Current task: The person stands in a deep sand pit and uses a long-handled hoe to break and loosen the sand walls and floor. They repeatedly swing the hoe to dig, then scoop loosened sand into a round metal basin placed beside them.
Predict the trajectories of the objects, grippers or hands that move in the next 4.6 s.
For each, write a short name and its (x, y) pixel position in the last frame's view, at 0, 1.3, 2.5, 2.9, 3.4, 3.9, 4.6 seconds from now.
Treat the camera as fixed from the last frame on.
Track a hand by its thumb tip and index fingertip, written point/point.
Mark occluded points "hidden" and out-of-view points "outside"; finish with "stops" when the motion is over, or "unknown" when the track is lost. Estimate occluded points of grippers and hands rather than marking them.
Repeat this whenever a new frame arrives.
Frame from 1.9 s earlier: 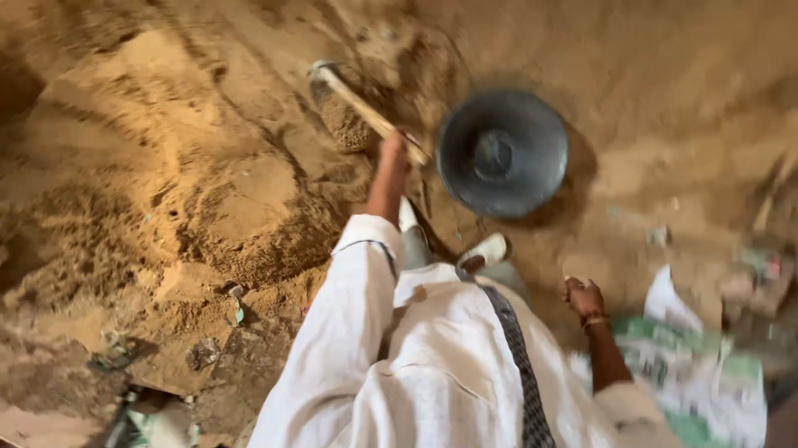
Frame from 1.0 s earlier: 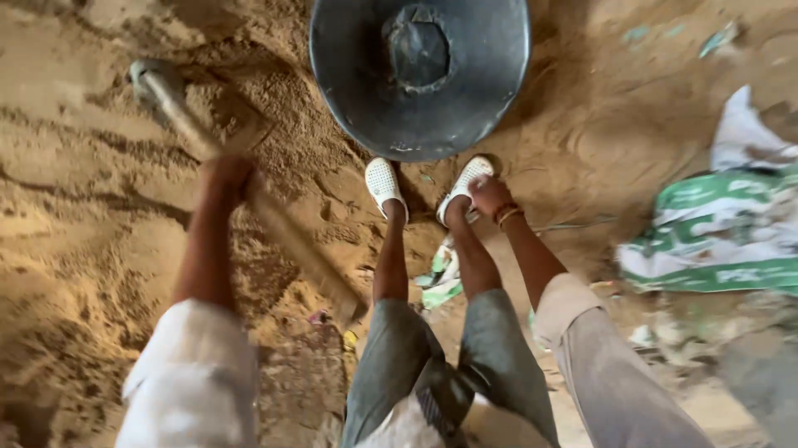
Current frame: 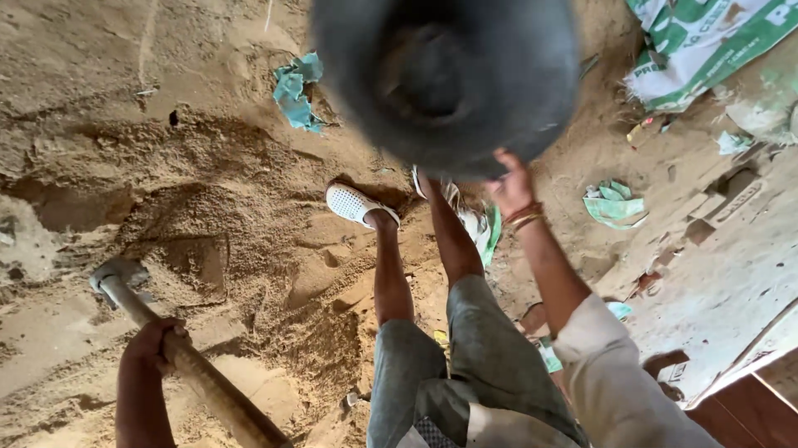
long-handled hoe: (168, 342) (204, 376) (286, 366) (294, 345) (315, 373) (584, 180) (291, 315)
round dark metal basin: (443, 68) outside stops
left hand: (181, 320)/(182, 329) (204, 327)/(215, 325) (299, 336)/(317, 329) (302, 314)/(310, 308) (300, 317)/(301, 317) (603, 154)/(607, 151) (276, 281)/(291, 278)
right hand: (499, 153)/(498, 147) outside/(325, 409) (432, 363)/(412, 337) (452, 389)/(444, 361) outside/(436, 415) outside (554, 251)/(534, 220)

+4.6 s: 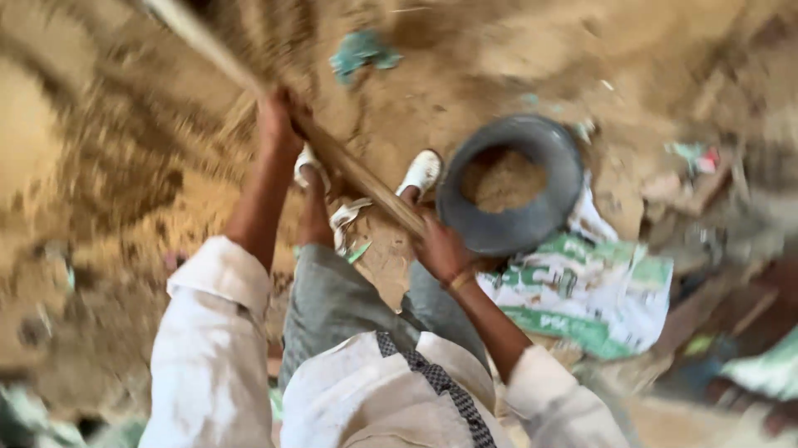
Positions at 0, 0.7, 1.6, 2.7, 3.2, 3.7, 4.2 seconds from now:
long-handled hoe: (274, 103) (281, 125) (361, 195) (298, 91) (297, 162) (266, 147) (407, 231)
left hand: (283, 84)/(290, 94) (348, 164)/(350, 172) (341, 130)/(347, 140) (333, 111)/(334, 121) (359, 220)/(359, 223) (303, 153)/(307, 157) (390, 171)/(392, 182)
right hand: (414, 238)/(423, 217) (341, 237)/(355, 220) (431, 322)/(438, 299) (330, 188)/(343, 174) (348, 280)/(354, 252) (277, 216)/(287, 217) (495, 397)/(506, 365)

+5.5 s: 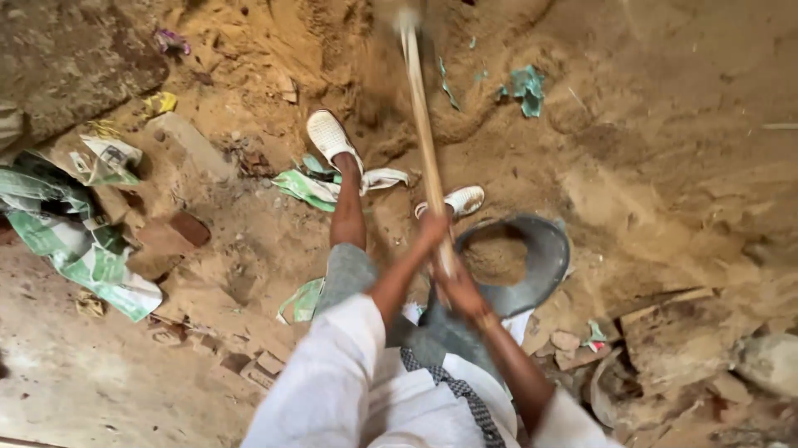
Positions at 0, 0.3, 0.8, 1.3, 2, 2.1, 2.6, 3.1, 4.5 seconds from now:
long-handled hoe: (426, 149) (428, 188) (428, 174) (480, 284) (547, 256) (550, 224) (465, 212) (510, 210) (423, 126)
left hand: (447, 208)/(444, 205) (461, 247)/(458, 253) (446, 206)/(450, 215) (492, 209)/(484, 218) (567, 253)/(557, 258) (553, 242)/(544, 246) (442, 265)/(429, 261) (511, 233)/(508, 242) (428, 108)/(431, 118)
right hand: (435, 266)/(436, 256) (433, 296)/(439, 294) (422, 227)/(424, 226) (489, 404)/(495, 381) (497, 353)/(503, 342) (501, 307)/(506, 300) (412, 290)/(413, 285) (493, 251)/(486, 252) (445, 240)/(458, 217)

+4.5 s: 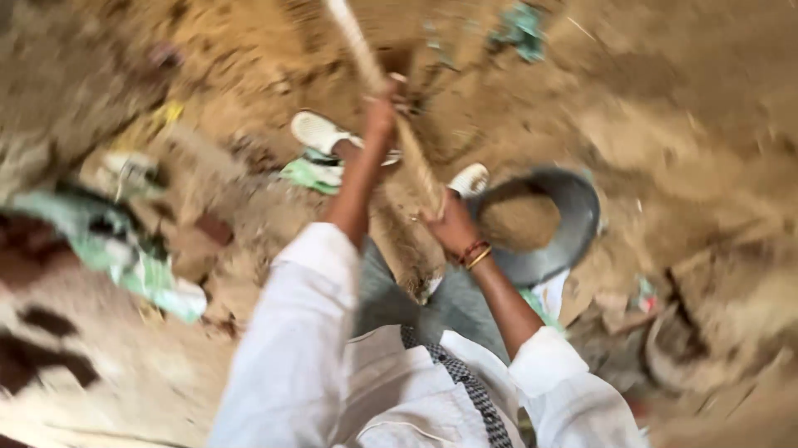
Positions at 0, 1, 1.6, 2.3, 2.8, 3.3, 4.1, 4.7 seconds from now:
long-handled hoe: (387, 102) (401, 99) (513, 287) (387, 211) (267, 208) (255, 146) outside outside
left hand: (395, 84)/(402, 93) (437, 138)/(432, 147) (523, 231)/(518, 233) (361, 135)/(353, 149) (238, 161)/(234, 169) (236, 91)/(229, 102) outside outside
right hand: (421, 214)/(434, 189) (400, 192)/(402, 186) outside/(539, 433) (515, 376)/(522, 351) (427, 286)/(430, 254) (416, 261)/(440, 228) (654, 66)/(678, 24) outside

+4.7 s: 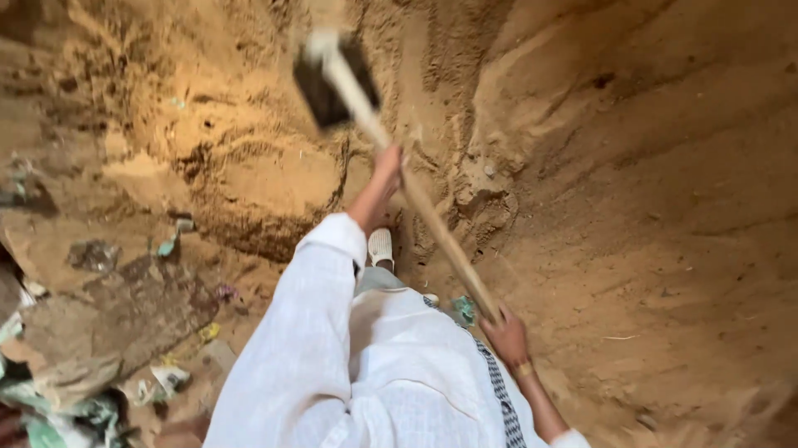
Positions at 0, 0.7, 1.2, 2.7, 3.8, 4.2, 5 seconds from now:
long-handled hoe: (401, 174) (423, 189) (427, 183) (425, 194) (387, 217) (387, 206) (376, 251)
left hand: (399, 148)/(398, 149) (456, 240)/(455, 242) (460, 220)/(458, 225) (463, 239)/(445, 238) (409, 213)/(399, 210) (402, 210)/(393, 210) (387, 247)/(385, 250)
right hand: (480, 320)/(492, 309) (439, 267)/(440, 268) (447, 257)/(448, 258) (456, 269)/(463, 271) (406, 345)/(414, 335) (409, 305)/(417, 299) (412, 363)/(416, 355)

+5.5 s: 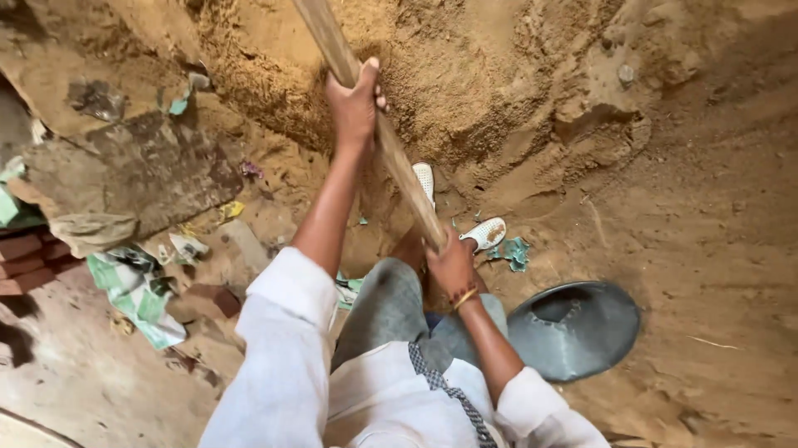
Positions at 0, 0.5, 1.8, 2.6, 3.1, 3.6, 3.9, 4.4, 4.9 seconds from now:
long-handled hoe: (355, 87) (408, 160) (385, 198) (377, 172) (385, 175) (411, 206) (412, 206) (420, 211) (410, 191)
round dark metal basin: (571, 331) (571, 331) (581, 333) (572, 410) outside (490, 400) stops
left hand: (379, 68)/(369, 75) (433, 191)/(428, 193) (396, 192)/(396, 196) (390, 175)/(389, 177) (396, 166)/(401, 169) (426, 228)/(420, 229) (424, 222)/(420, 226) (431, 221)/(419, 219) (423, 176)/(416, 184)
right hand: (428, 247)/(443, 225) (441, 306)/(454, 293) (554, 309)/(554, 328) outside outside (450, 369)/(446, 356) (480, 366)/(470, 343) (442, 335)/(454, 327) (410, 333)/(416, 328)

